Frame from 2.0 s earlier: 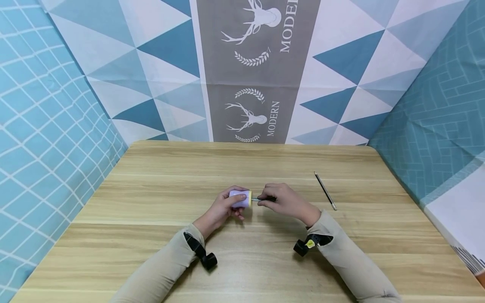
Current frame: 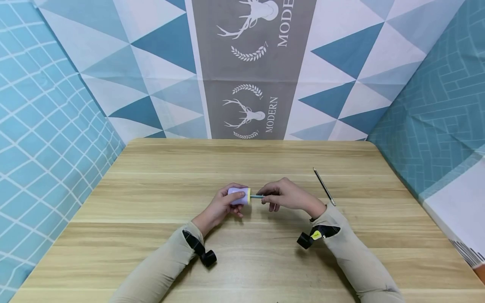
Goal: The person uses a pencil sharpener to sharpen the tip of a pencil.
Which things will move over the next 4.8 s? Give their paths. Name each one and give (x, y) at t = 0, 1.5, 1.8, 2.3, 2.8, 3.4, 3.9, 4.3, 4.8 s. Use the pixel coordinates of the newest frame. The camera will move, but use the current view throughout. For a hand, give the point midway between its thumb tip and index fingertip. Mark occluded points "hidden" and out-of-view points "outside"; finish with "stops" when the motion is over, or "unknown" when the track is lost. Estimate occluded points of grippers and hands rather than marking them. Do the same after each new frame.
gray-green pencil: (266, 197) (271, 196) (273, 195) (275, 193) (278, 187) (292, 173) (306, 171) (305, 182) (303, 185)
right hand: (256, 199) (269, 197) (270, 195) (271, 193) (275, 188) (289, 174) (303, 171) (301, 182) (300, 184)

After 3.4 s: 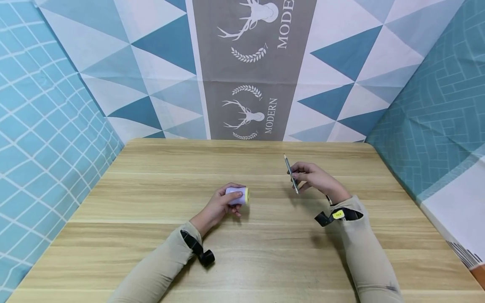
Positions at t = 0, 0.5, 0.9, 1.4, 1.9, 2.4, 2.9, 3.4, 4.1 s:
purple pencil sharpener with yellow lid: (237, 196) (237, 195) (237, 195) (237, 196) (237, 196) (236, 195) (228, 187) (222, 180) (213, 169)
gray-green pencil: (291, 174) (305, 172) (304, 182) (302, 185) stops
left hand: (238, 193) (238, 192) (238, 192) (238, 192) (237, 192) (238, 191) (226, 177) (217, 170) (208, 168)
right hand: (288, 174) (302, 172) (300, 183) (299, 185) (298, 186) (298, 185) (298, 185) (299, 182) (295, 177)

